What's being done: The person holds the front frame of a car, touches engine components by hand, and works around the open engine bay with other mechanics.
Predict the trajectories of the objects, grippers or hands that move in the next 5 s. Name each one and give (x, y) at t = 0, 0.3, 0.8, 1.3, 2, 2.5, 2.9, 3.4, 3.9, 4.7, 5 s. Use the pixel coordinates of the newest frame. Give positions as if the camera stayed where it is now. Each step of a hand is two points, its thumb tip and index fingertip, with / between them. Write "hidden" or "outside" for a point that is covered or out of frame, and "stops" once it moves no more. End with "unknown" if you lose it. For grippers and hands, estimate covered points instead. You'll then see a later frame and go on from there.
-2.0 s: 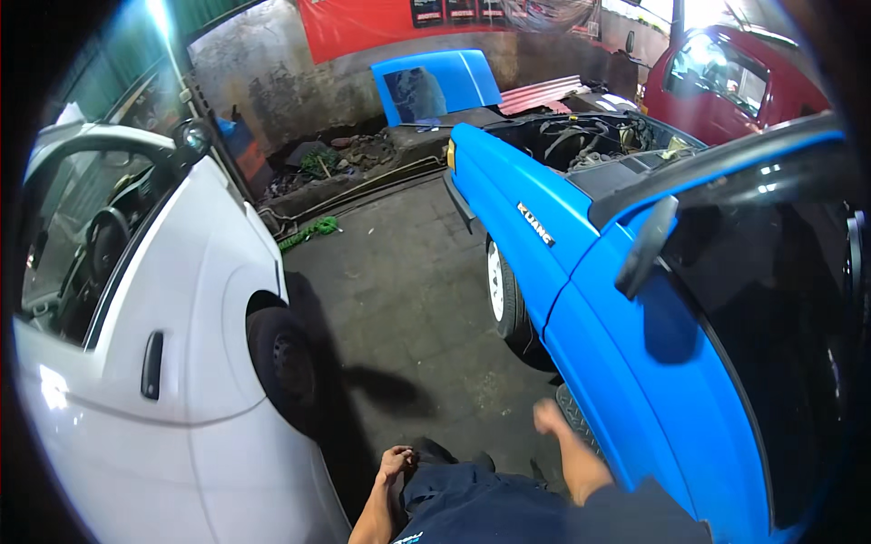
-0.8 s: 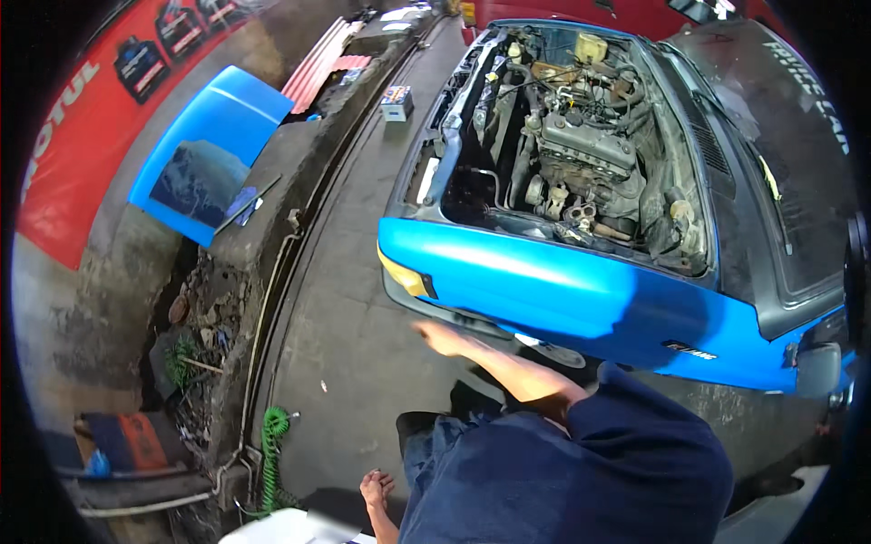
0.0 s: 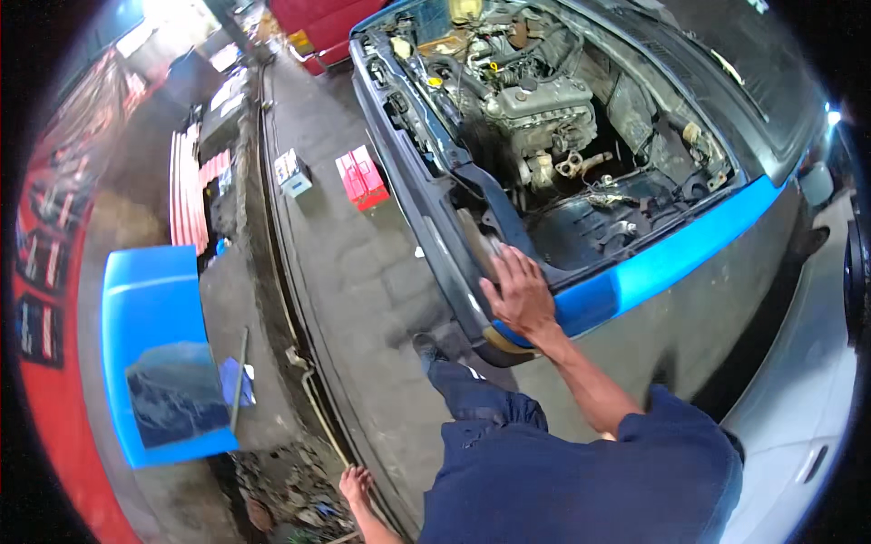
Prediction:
left hand: (352, 467)/(353, 464) (311, 388)/(313, 385) (297, 285)/(303, 284) (275, 154)/(277, 154) (390, 66)/(392, 56) stops
right hand: (487, 281)/(499, 253) (499, 277)/(516, 253) (473, 179)/(491, 170) (456, 130)/(482, 126) (453, 137)/(482, 133) (451, 138)/(482, 140) stops

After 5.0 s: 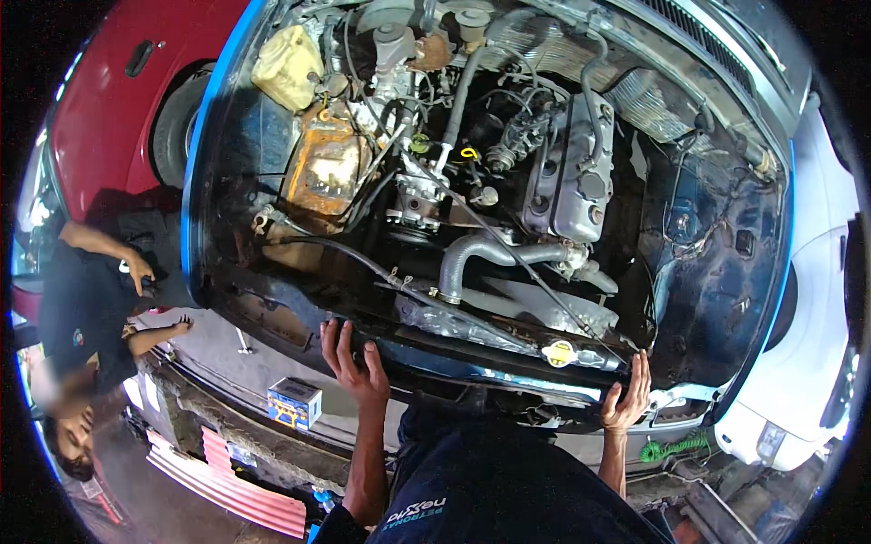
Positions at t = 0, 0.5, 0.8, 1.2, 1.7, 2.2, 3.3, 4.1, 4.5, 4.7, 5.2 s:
left hand: (366, 344)/(347, 324) (379, 340)/(354, 321) (378, 336)/(354, 318) (377, 334)/(352, 317) (380, 330)/(356, 310) (380, 332)/(357, 313) (373, 336)/(353, 319) (370, 340)/(350, 322) (368, 343)/(347, 324) (366, 345)/(343, 326) (361, 343)/(337, 324)
right hand: (620, 380)/(639, 354) (621, 383)/(641, 358) (624, 377)/(642, 354) (621, 386)/(642, 358) (630, 363)/(647, 335) (631, 364)/(647, 338) (624, 376)/(642, 351) (622, 380)/(641, 354) (622, 383)/(640, 357) stops

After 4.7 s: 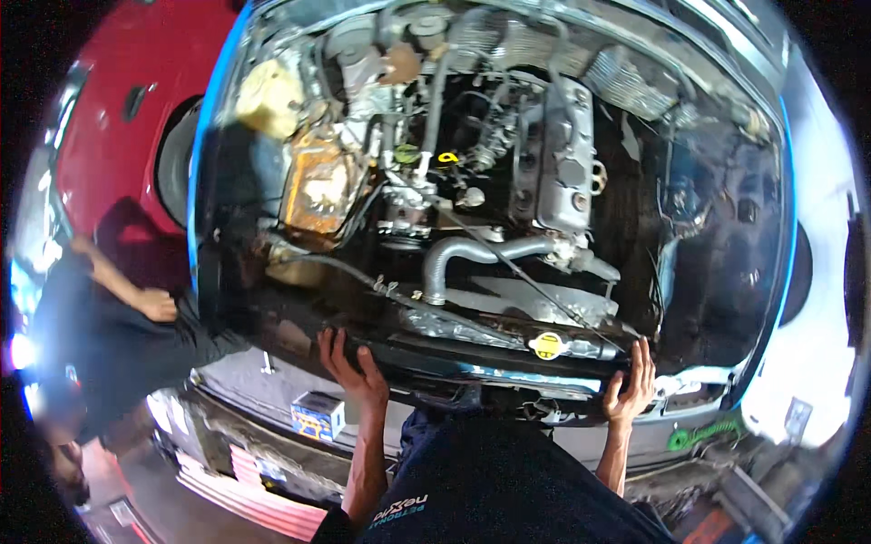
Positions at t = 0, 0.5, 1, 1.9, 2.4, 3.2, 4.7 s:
left hand: (363, 348)/(341, 332) (357, 347)/(335, 330) (363, 344)/(339, 326) (373, 328)/(350, 313) (371, 328)/(347, 314) (334, 336)/(308, 338) (329, 336)/(309, 331)
right hand: (623, 371)/(640, 341) (619, 374)/(637, 345) (620, 375)/(639, 346) (620, 374)/(638, 339) (623, 367)/(643, 342) (618, 344)/(639, 318) (614, 353)/(627, 328)

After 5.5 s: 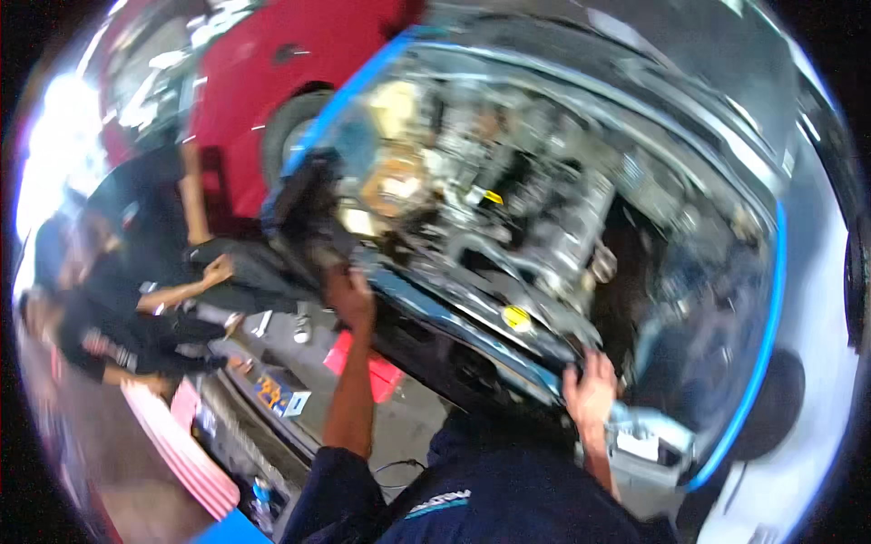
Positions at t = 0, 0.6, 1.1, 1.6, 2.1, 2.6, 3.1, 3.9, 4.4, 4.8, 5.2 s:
left hand: (342, 273)/(329, 267) (361, 265)/(343, 258) (361, 266)/(345, 260) (361, 265)/(345, 261) (361, 265)/(341, 261) (363, 266)/(348, 260) (363, 266)/(344, 261) (363, 265)/(351, 264) (365, 262)/(355, 260) (354, 271)/(341, 264) (346, 269)/(336, 262)

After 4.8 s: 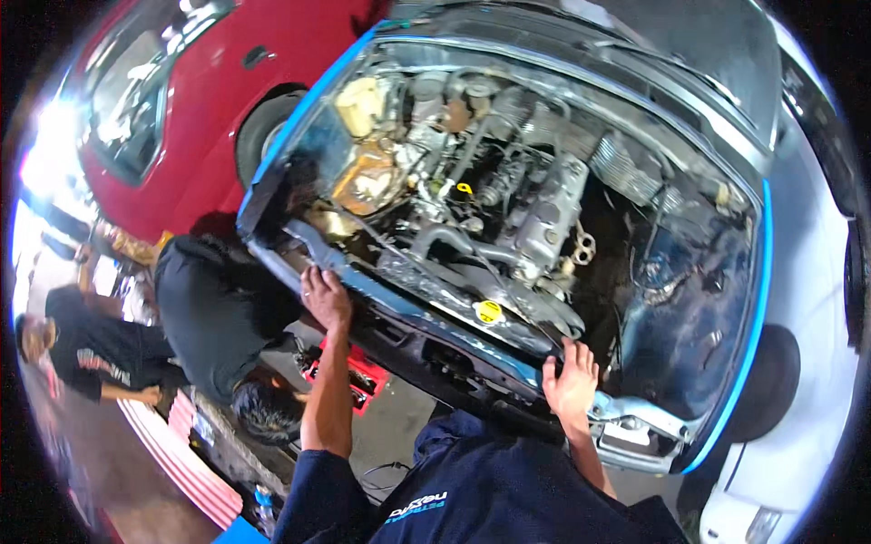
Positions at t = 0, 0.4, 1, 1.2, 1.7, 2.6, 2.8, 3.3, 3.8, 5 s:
left hand: (323, 273)/(311, 267) (316, 272)/(306, 266) (304, 277)/(291, 267) (343, 284)/(330, 267) (327, 283)/(310, 274) (337, 282)/(330, 278) (336, 282)/(330, 280) (327, 297)/(326, 300) (314, 286)/(300, 275) (307, 282)/(294, 273)
right hand: (553, 359)/(567, 340) (548, 362)/(562, 341) (533, 354)/(555, 333) (548, 358)/(568, 341) (544, 350)/(567, 341) (544, 350)/(567, 341) (542, 351)/(567, 339) (543, 358)/(560, 339) (538, 360)/(557, 344) (576, 267)/(574, 271)

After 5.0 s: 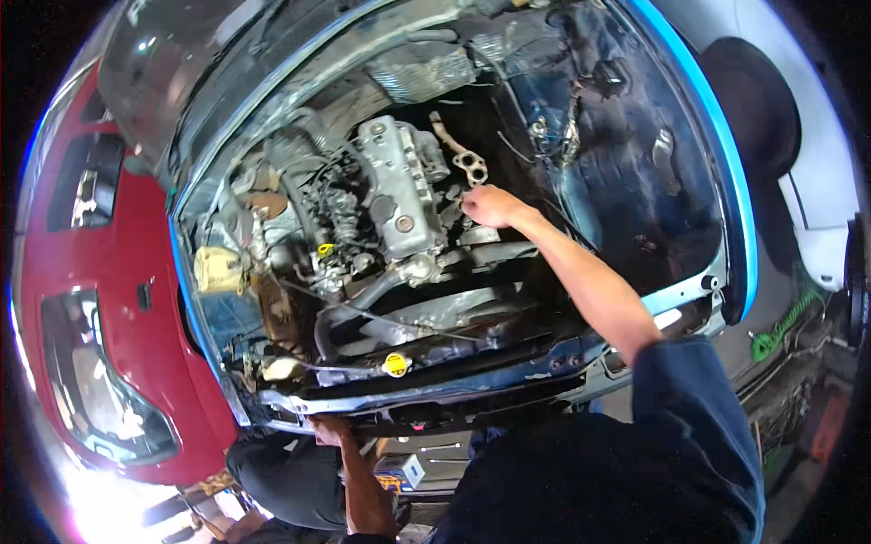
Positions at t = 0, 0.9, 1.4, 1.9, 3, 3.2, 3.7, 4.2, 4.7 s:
left hand: (313, 413)/(303, 413) (319, 417)/(304, 416) (322, 415)/(312, 415) (327, 408)/(329, 409) stops
right hand: (460, 214)/(466, 214) (433, 214)/(429, 217) (440, 201)/(448, 214) (446, 180)/(439, 192) (440, 179)/(436, 189) stops

